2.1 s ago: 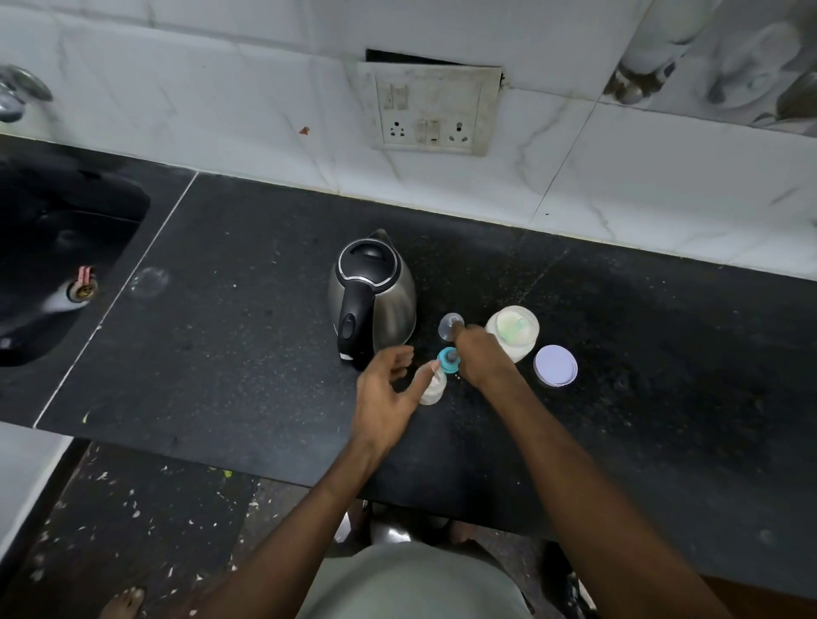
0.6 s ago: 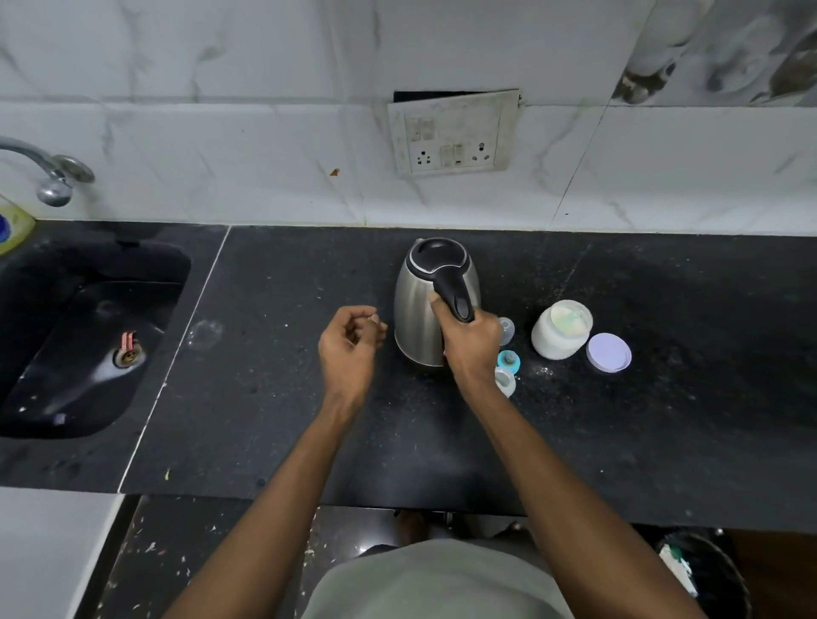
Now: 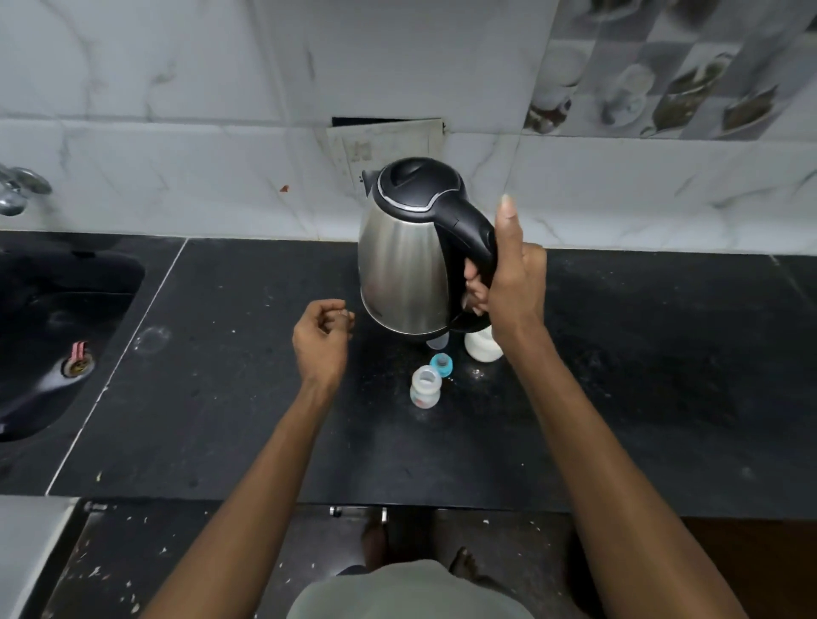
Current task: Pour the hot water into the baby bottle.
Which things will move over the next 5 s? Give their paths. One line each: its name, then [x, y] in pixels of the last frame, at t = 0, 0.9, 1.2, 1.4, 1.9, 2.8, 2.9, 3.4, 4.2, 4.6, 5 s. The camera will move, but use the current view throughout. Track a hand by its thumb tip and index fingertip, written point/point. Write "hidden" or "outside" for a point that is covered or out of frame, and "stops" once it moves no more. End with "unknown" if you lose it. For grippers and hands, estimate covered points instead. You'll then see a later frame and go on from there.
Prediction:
steel electric kettle: [415, 253] [528, 356] [513, 355] [508, 346] [508, 345] [526, 365] [529, 366] [531, 367] [536, 365] [541, 363] [545, 364]
clear baby bottle: [425, 388] [430, 386] [425, 376] [416, 357] [415, 348] [433, 367] [433, 367] [429, 366] [420, 370] [421, 373] [419, 380]
left hand: [340, 317]/[343, 308] [440, 404]/[427, 368] [434, 389]/[424, 362] [425, 370]/[413, 343] [428, 366]/[411, 333] [447, 382]/[436, 351] [448, 383]/[435, 353] [442, 386]/[428, 354] [434, 389]/[421, 353] [434, 393]/[420, 358] [431, 400]/[416, 364]
right hand: [505, 205]/[466, 279] [598, 301]/[578, 372] [562, 297]/[560, 363] [520, 303]/[551, 345] [500, 298]/[544, 327] [501, 308]/[541, 341] [500, 309]/[543, 340] [501, 309]/[544, 342] [500, 307]/[549, 337] [505, 303]/[554, 334] [509, 304]/[560, 335]

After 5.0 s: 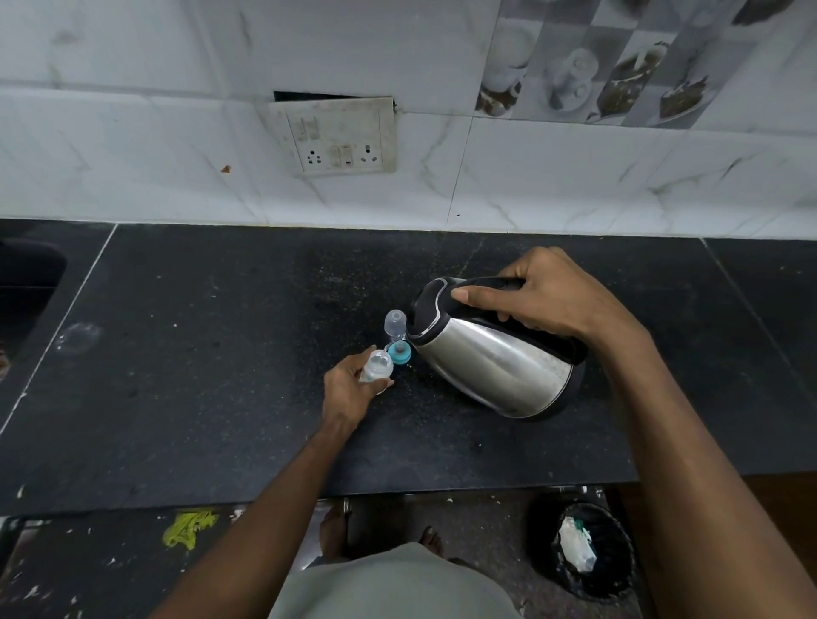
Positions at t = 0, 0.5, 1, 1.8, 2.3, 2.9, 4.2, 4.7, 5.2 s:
steel electric kettle: [495, 348] [497, 349] [500, 347] [504, 346] [506, 345] [507, 343] [485, 360] [463, 372] [445, 339]
right hand: [459, 289]/[509, 319] [459, 289]/[511, 320] [461, 286]/[513, 316] [463, 282]/[517, 312] [465, 281]/[522, 313] [466, 276]/[523, 309] [446, 301]/[497, 330] [447, 321]/[486, 353] [514, 250]/[505, 319]

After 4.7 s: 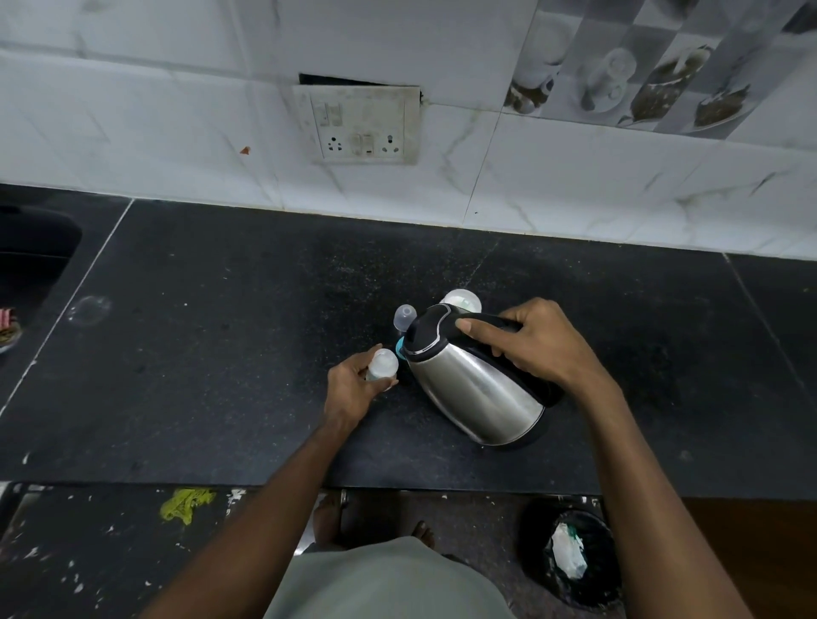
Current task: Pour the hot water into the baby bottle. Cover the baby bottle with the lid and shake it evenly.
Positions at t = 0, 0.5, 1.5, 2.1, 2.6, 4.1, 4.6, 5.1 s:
steel electric kettle: [475, 375] [460, 341] [332, 272] [317, 282] [321, 290] stops
left hand: [392, 387]/[381, 354] [403, 391]/[383, 355] [281, 234]/[276, 266] [297, 223]/[312, 235] [297, 242]/[312, 241] [285, 260]/[286, 251] [273, 253]/[264, 250] [340, 279]/[330, 259]
right hand: [463, 323]/[500, 358] [540, 255]/[523, 325] [400, 224]/[362, 274] [292, 279]/[315, 308] [297, 303]/[312, 317] [314, 262]/[345, 255] [340, 265]/[365, 257] [418, 310]/[413, 305]

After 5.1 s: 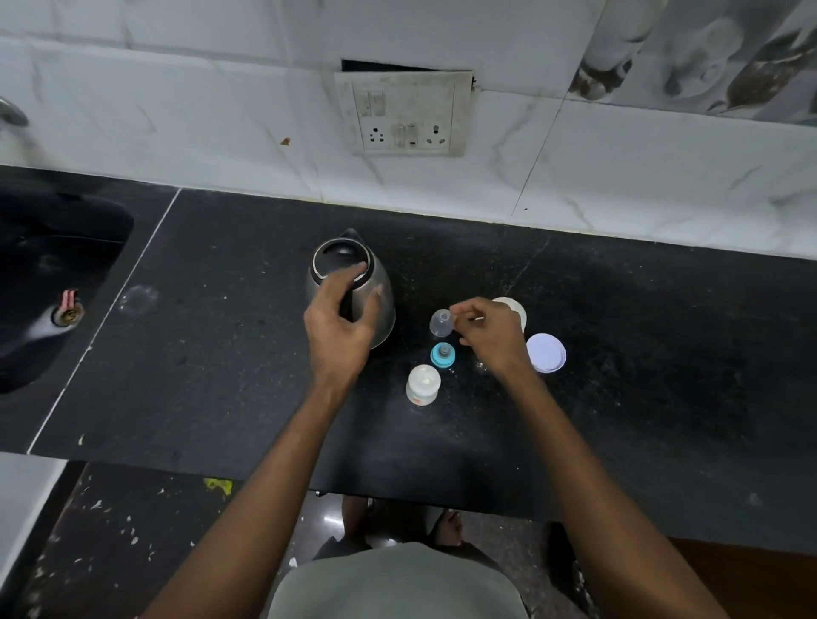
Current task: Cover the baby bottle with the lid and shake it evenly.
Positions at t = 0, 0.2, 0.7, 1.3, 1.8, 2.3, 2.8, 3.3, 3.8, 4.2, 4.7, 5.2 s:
blue bottle ring with nipple: [443, 355] [443, 355] [440, 356] [442, 352] [441, 356] [428, 372] stops
left hand: [374, 291]/[365, 269] [406, 333]/[401, 314] [446, 404]/[418, 361] [438, 400]/[425, 368] [439, 399]/[427, 366] [436, 400]/[423, 370] stops
right hand: [457, 321]/[451, 315] [462, 348]/[454, 335] [452, 369]/[432, 336] [450, 363]/[439, 333] [444, 374]/[436, 350] [433, 391]/[420, 375] [423, 386]/[432, 373] [433, 385]/[417, 376] [432, 385]/[437, 362] [416, 378]/[449, 369] [430, 388]/[432, 362] [421, 388]/[432, 364]

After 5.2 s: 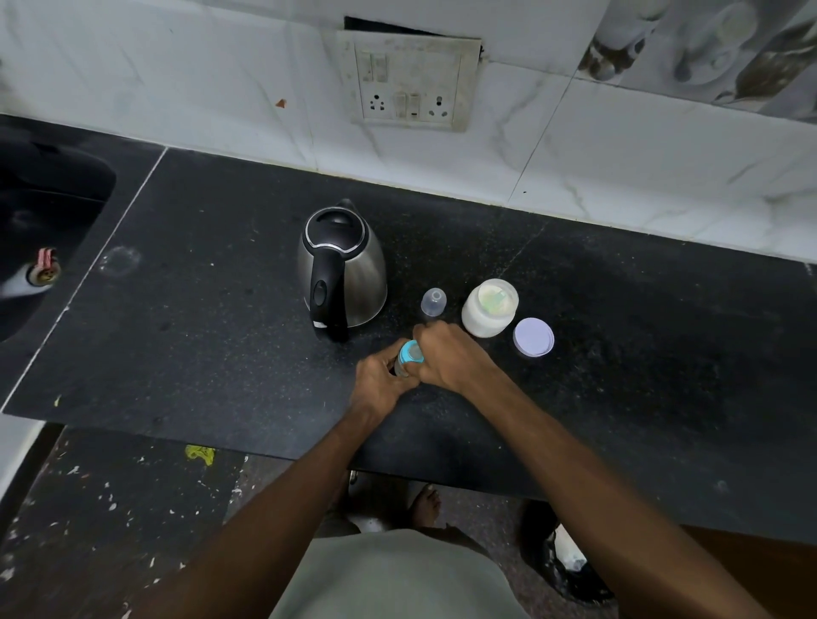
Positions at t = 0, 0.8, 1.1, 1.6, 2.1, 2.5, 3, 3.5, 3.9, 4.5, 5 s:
clear baby bottle: [406, 365] [410, 363] [415, 370] [413, 355] [423, 345] [415, 340] [404, 336] [391, 345] [394, 342] [416, 338] [417, 343]
blue bottle ring with nipple: [412, 354] [419, 349] [419, 339] [419, 324] [427, 317] [421, 315] [409, 312] [397, 323] [400, 320] [423, 312] [424, 317]
clear plastic bottle cap: [433, 303] [433, 303] [433, 303] [433, 303] [433, 303] [433, 303] [433, 303] [428, 304] [419, 282] [430, 290] [429, 303]
left hand: [422, 380]/[416, 348] [429, 381]/[425, 350] [434, 384]/[423, 366] [431, 363]/[423, 339] [437, 349]/[430, 318] [419, 336]/[418, 322] [428, 342]/[409, 306] [415, 351]/[395, 313] [419, 349]/[402, 310] [441, 340]/[427, 308] [445, 343]/[429, 310]
right hand: [410, 364]/[422, 341] [411, 361]/[407, 343] [421, 349]/[429, 338] [396, 324]/[426, 302] [416, 338]/[414, 302] [405, 326]/[417, 295] [439, 331]/[443, 288] [435, 323]/[429, 280] [413, 296]/[429, 267] [439, 307]/[424, 265] [442, 319]/[421, 281]

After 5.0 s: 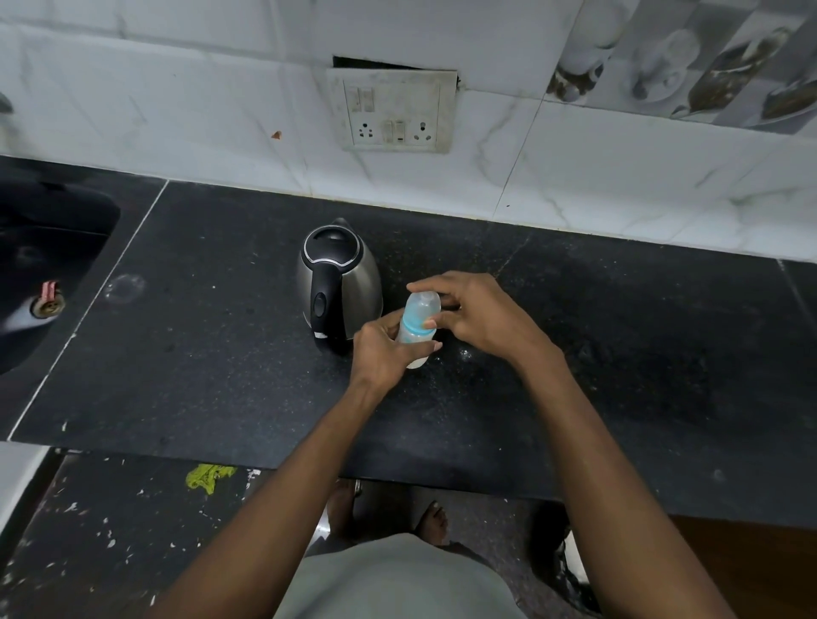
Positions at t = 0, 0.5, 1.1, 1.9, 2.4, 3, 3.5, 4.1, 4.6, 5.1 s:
clear baby bottle: [414, 347] [411, 354] [415, 321] [452, 247] [453, 248] [445, 258] [456, 256] [424, 287] [426, 298] [421, 316]
blue bottle ring with nipple: [419, 323] [415, 333] [416, 289] [493, 214] [490, 223] [486, 233] [500, 247] [458, 256] [458, 263] [438, 270]
clear plastic bottle cap: [423, 308] [418, 319] [418, 269] [508, 200] [506, 210] [503, 222] [514, 242] [474, 241] [474, 248] [447, 252]
left hand: [440, 345]/[423, 316] [436, 353]/[421, 330] [442, 322]/[424, 293] [365, 227]/[394, 262] [377, 265]/[385, 277] [375, 259]/[387, 260] [369, 245]/[382, 243] stops
right hand: [435, 322]/[414, 287] [423, 333]/[408, 293] [458, 316]/[445, 245] [476, 224]/[494, 205] [476, 230]/[457, 234] [465, 239]/[494, 223] [469, 247]/[485, 237] [446, 249]/[465, 237] [433, 264]/[461, 244] [413, 285]/[440, 244]

